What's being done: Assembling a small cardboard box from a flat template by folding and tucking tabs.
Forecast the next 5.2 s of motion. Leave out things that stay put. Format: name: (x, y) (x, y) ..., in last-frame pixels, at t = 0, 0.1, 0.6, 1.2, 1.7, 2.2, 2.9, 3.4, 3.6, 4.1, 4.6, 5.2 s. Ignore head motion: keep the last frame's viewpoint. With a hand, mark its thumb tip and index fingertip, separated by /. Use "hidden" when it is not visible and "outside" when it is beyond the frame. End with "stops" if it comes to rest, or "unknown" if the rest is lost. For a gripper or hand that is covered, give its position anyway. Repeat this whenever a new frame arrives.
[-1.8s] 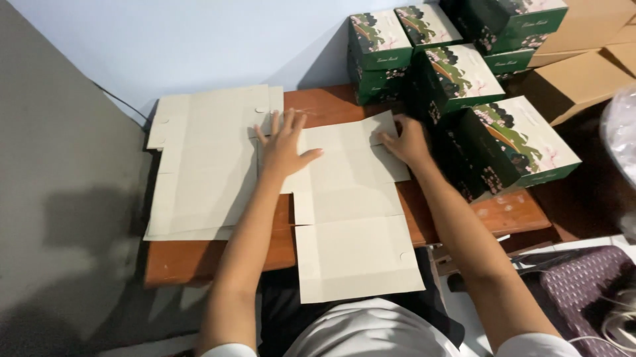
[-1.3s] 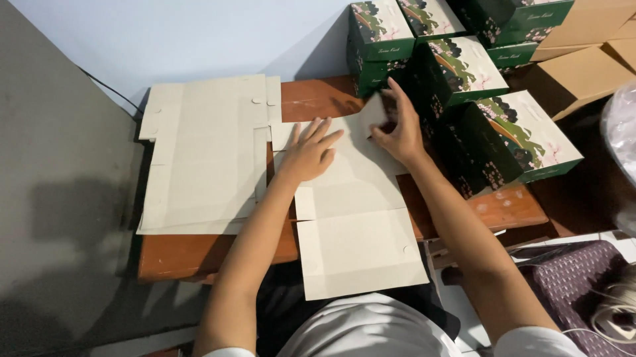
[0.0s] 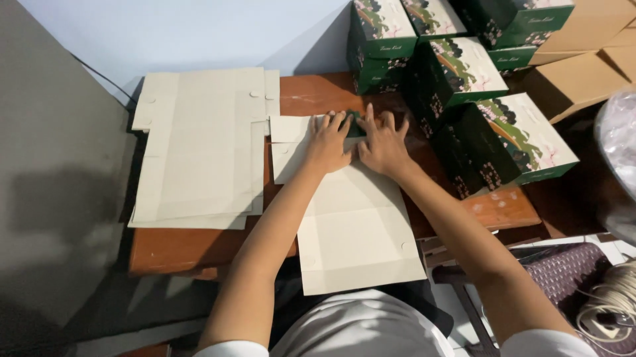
green and white cardboard box template: (350, 198) (349, 198) (350, 196) (347, 178) stops
left hand: (352, 150)/(350, 118) (353, 153)/(349, 120) (355, 146)/(348, 116) (317, 143)/(264, 122) (327, 136)/(324, 119) (319, 143)/(315, 119) (326, 141)/(302, 109) (300, 126)/(301, 122) (313, 130)/(306, 120) (361, 160)/(353, 118) (358, 158)/(353, 132) (358, 155)/(353, 129)
right hand: (363, 146)/(367, 106) (360, 137)/(364, 101) (368, 160)/(372, 120) (378, 117)/(395, 81) (365, 122)/(356, 96) (329, 136)/(321, 114) (346, 131)/(349, 97) (369, 119)/(386, 86) (377, 129)/(404, 99) (371, 118)/(382, 112) (372, 150)/(360, 123) (387, 194)/(369, 158)

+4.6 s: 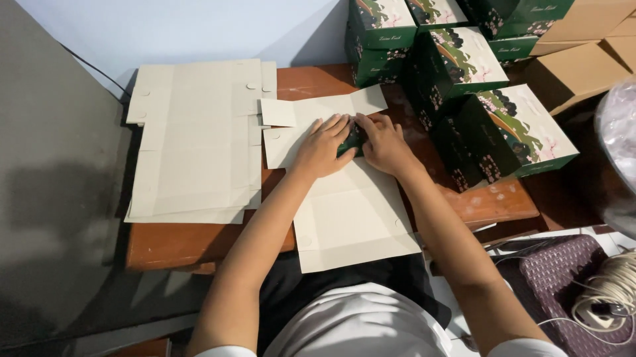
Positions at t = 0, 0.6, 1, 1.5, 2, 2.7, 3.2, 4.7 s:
left hand: (357, 152)/(351, 126) (356, 150)/(352, 123) (335, 157)/(313, 119) (309, 156)/(272, 111) (334, 161)/(316, 132) (324, 176)/(310, 140) (323, 173)/(304, 138) (355, 194)/(358, 161)
right hand: (371, 145)/(359, 117) (385, 190)/(368, 153) (372, 133)/(382, 101) (380, 147)/(386, 130) (351, 149)/(338, 120) (314, 137)/(310, 124) (317, 135)/(315, 120) (359, 189)/(360, 154)

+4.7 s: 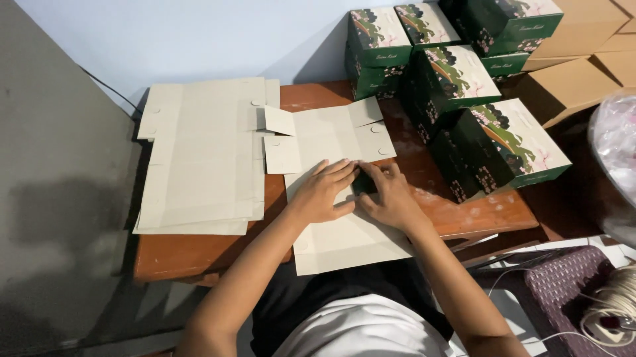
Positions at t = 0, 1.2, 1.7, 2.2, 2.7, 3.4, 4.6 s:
left hand: (355, 205)/(358, 173) (340, 214)/(281, 178) (336, 213)/(320, 187) (330, 216)/(318, 188) (325, 234)/(322, 206) (353, 232)/(354, 196) (358, 229)/(371, 206)
right hand: (359, 199)/(360, 166) (377, 190)/(399, 152) (360, 193)/(365, 159) (328, 192)/(312, 178) (337, 200)/(322, 182) (365, 231)/(371, 207) (370, 226)/(378, 188)

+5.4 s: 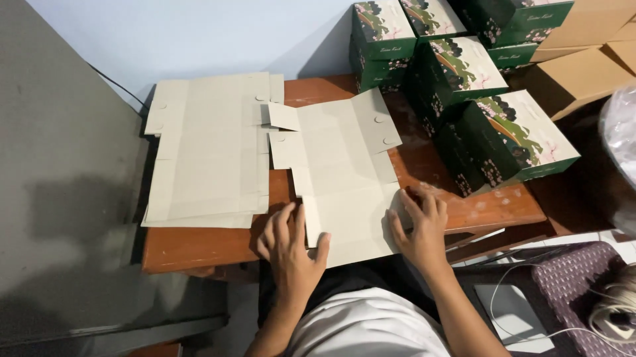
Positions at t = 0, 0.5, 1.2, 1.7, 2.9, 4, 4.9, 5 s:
left hand: (327, 232)/(304, 207) (351, 248)/(333, 224) (344, 276)/(331, 250) (357, 274)/(340, 269) (377, 247)/(384, 245) (375, 248)/(382, 248) (326, 262)/(311, 253) (327, 262)/(314, 256)
right hand: (391, 213)/(401, 192) (339, 229)/(319, 204) (343, 229)/(320, 202) (351, 228)/(333, 199) (393, 253)/(388, 245) (393, 256)/(398, 253) (407, 242)/(416, 231) (377, 259)/(396, 236)

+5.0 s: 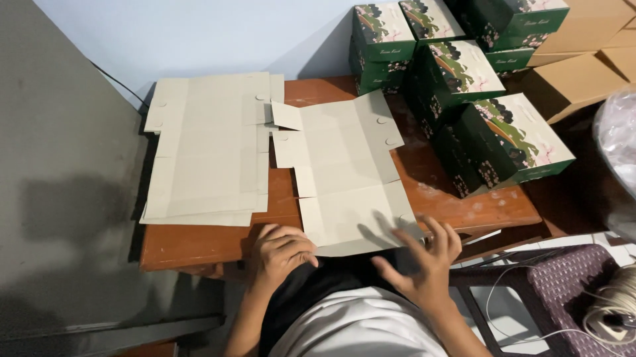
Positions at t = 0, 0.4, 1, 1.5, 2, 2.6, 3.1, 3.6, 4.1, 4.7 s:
left hand: (324, 259)/(311, 253) (336, 259)/(314, 243) (316, 248)/(315, 245) (330, 254)/(338, 252) (338, 242)/(337, 254) (349, 259)/(345, 226) (334, 222)/(313, 223) (330, 223)/(327, 224) (361, 257)/(362, 233) (328, 252)/(323, 230)
right hand: (374, 257)/(393, 233) (342, 265)/(343, 239) (324, 256)/(339, 257) (339, 274)/(347, 239) (393, 259)/(385, 237) (401, 240)/(397, 238) (388, 214)/(395, 202) (386, 219)/(393, 210) (363, 247)/(360, 231) (402, 238)/(402, 229)

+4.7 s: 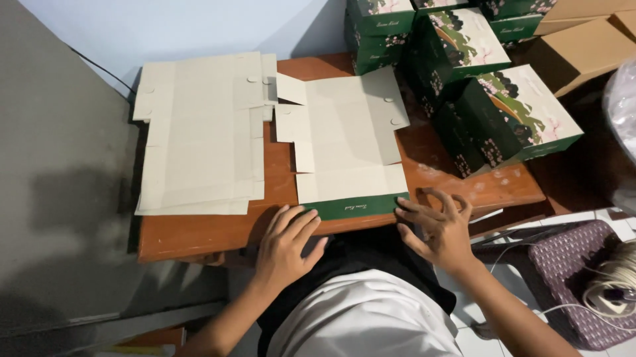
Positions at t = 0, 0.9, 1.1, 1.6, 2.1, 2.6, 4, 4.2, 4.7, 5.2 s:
green and white cardboard box template: (344, 148) (341, 154) (341, 157) (343, 159) (343, 158) (343, 158) (347, 156) (350, 143) (332, 142) (332, 146)
left hand: (325, 240)/(320, 218) (339, 182)/(344, 167) (350, 208)/(352, 193) (346, 233)/(341, 208) (306, 209)/(290, 188) (327, 210)/(296, 175) (324, 196)/(288, 216) (313, 165)/(295, 154) (332, 189)/(337, 180) (341, 211)/(335, 185)
right hand: (401, 223)/(400, 214) (370, 143)/(385, 127) (378, 167)/(392, 136) (369, 229)/(362, 204) (394, 209)/(395, 192) (380, 205)/(400, 166) (383, 195)/(403, 209) (385, 158)/(396, 152) (364, 157)/(375, 134) (362, 199)/(356, 177)

